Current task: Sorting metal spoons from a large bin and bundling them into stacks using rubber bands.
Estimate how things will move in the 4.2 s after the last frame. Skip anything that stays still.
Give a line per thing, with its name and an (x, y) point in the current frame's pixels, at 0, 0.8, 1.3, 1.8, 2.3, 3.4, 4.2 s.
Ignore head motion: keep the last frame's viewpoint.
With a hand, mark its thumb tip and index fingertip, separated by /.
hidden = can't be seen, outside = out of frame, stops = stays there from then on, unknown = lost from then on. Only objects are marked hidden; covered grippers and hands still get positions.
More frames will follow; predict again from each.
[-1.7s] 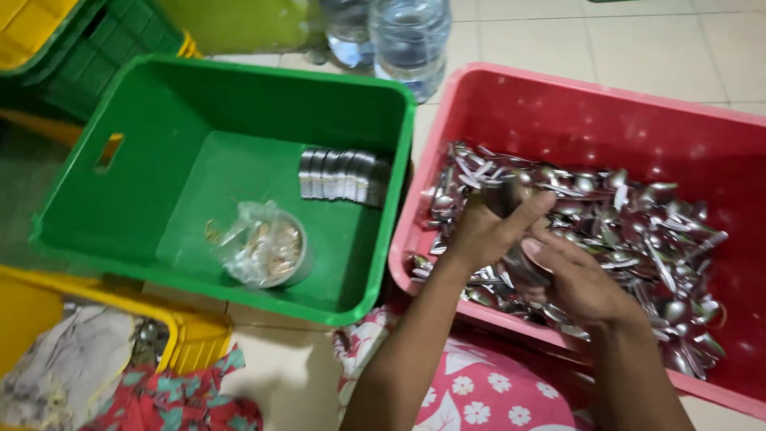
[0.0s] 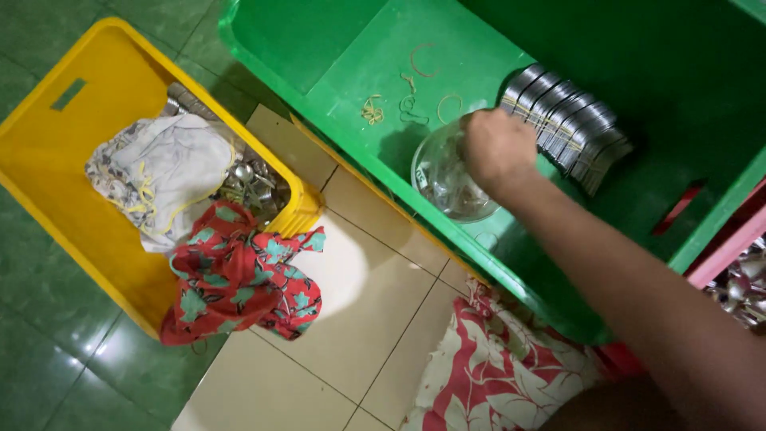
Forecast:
right hand: (473, 143)/(470, 144) outside outside outside outside outside outside

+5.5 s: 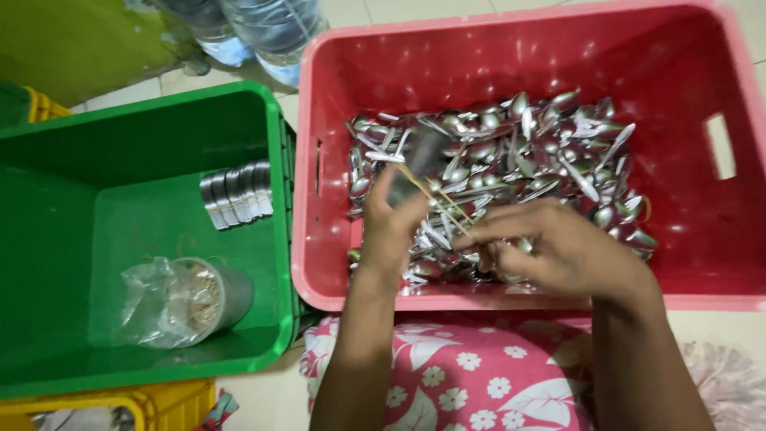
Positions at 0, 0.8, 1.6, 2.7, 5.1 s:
stack of metal spoons (first bundle): (415, 165) (450, 184) (424, 162) (442, 216) (190, 221)
yellow rubber band: (433, 198) (513, 171) (430, 180) (478, 197) (220, 224)
left hand: (430, 202)/(426, 176) (453, 213)/(442, 182) (430, 204)/(437, 159) (455, 212)/(450, 196) (219, 226)/(211, 239)
right hand: (500, 252)/(466, 242) (528, 168)/(504, 120) (452, 239)/(461, 238) (500, 202)/(500, 182) unknown

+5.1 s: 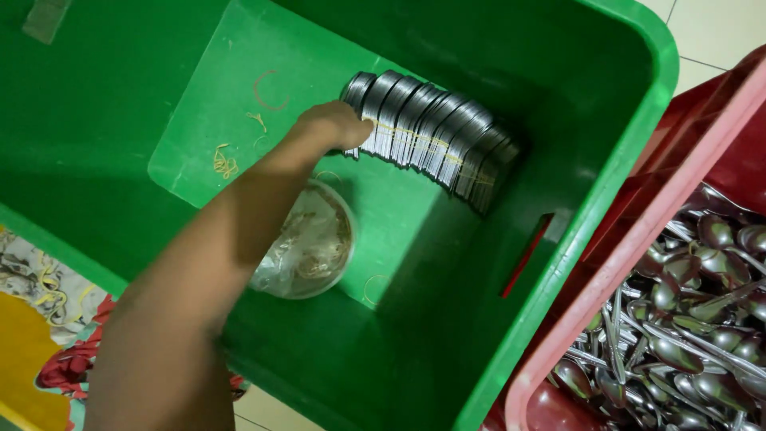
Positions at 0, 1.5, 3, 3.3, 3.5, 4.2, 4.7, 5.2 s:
stack of metal spoons (first bundle): (356, 110) (362, 97) (342, 71) (395, 81) stops
left hand: (367, 126)/(341, 129) (359, 150)/(333, 108) (333, 105)/(328, 84) (535, 120)/(528, 68) outside (715, 154)/(727, 96) outside outside

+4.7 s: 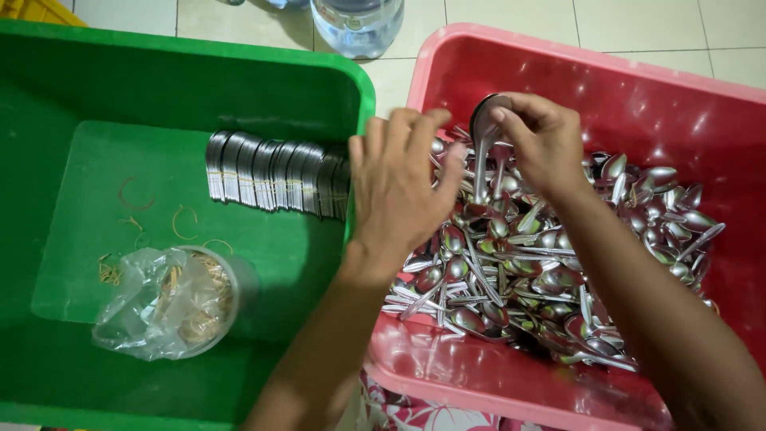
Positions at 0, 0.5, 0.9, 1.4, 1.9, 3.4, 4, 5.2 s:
stack of metal soup spoons (second bunch): (485, 138) (472, 132) hidden hidden hidden (556, 187) (567, 210) hidden
left hand: (460, 149)/(445, 120) (465, 147)/(451, 169) (402, 111)/(425, 113) (410, 119)/(426, 123) (420, 123)/(433, 131) (549, 213)/(528, 205) (550, 225)/(534, 243) (473, 299)/(462, 292)
right hand: (490, 115)/(487, 103) (472, 119)/(445, 93) (450, 215)/(443, 199) (414, 209)/(416, 206) (458, 170)/(467, 166) (554, 195)/(559, 170) (573, 204)/(565, 195) (433, 158)/(435, 143)

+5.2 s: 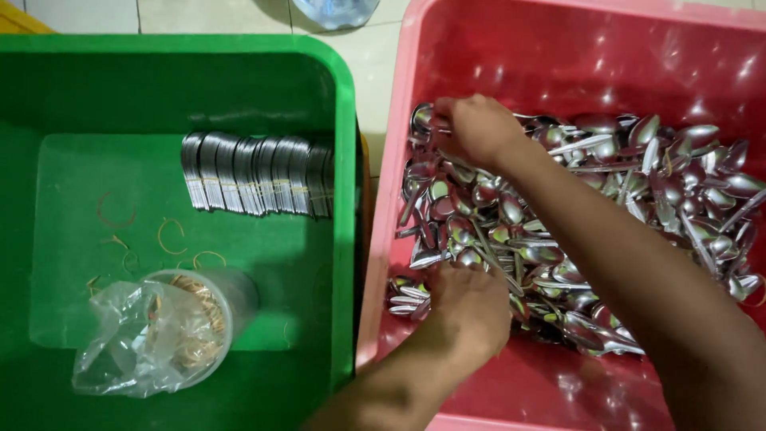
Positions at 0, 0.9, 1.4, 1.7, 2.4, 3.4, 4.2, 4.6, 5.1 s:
stack of metal soup spoons (second bunch): hidden (527, 142) (743, 197) (735, 213) (693, 202) (670, 194) (698, 209) (702, 187) (644, 212)
left hand: (496, 300)/(482, 291) (460, 261)/(451, 244) (415, 191)/(425, 168) (418, 198)/(420, 157) (442, 166)/(416, 145) (424, 185)/(408, 147) (531, 123)/(514, 115) (398, 168)/(398, 166) (643, 162)/(627, 181)
right hand: (436, 142)/(438, 124) (517, 161)/(516, 138) outside outside (671, 178)/(663, 150) (638, 201)/(627, 174) (702, 175)/(700, 142) (667, 170)/(672, 146) (618, 202)/(615, 171)

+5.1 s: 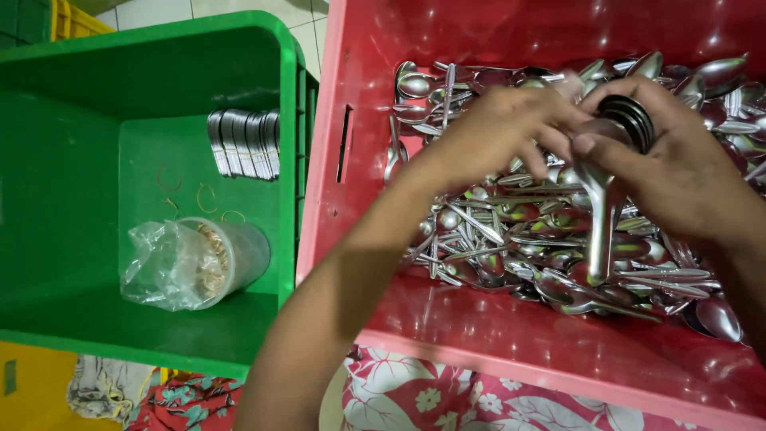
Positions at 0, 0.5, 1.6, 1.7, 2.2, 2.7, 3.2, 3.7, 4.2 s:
stack of metal soup spoons (second bunch): (613, 156) (647, 129) (634, 139) (634, 140) (617, 142) (618, 149) (589, 162) (679, 149) (679, 131)
single metal soup spoon: hidden hidden hidden hidden (490, 167) (505, 146) (529, 146) hidden hidden
left hand: (564, 94)/(587, 122) (415, 155)/(415, 141) (414, 172)/(413, 158) (418, 164)/(412, 165) (486, 129)/(488, 117) (503, 128)/(543, 79) (521, 147)/(551, 94) (504, 118)/(534, 106) (405, 159)/(406, 159)
right hand: (583, 147)/(581, 114) (620, 115)/(616, 88) (604, 125)/(598, 101) (606, 127)/(598, 103) (567, 152)/(575, 113) (612, 126)/(599, 104) (561, 182)/(541, 122) (703, 113)/(702, 74) (649, 95)/(668, 64)

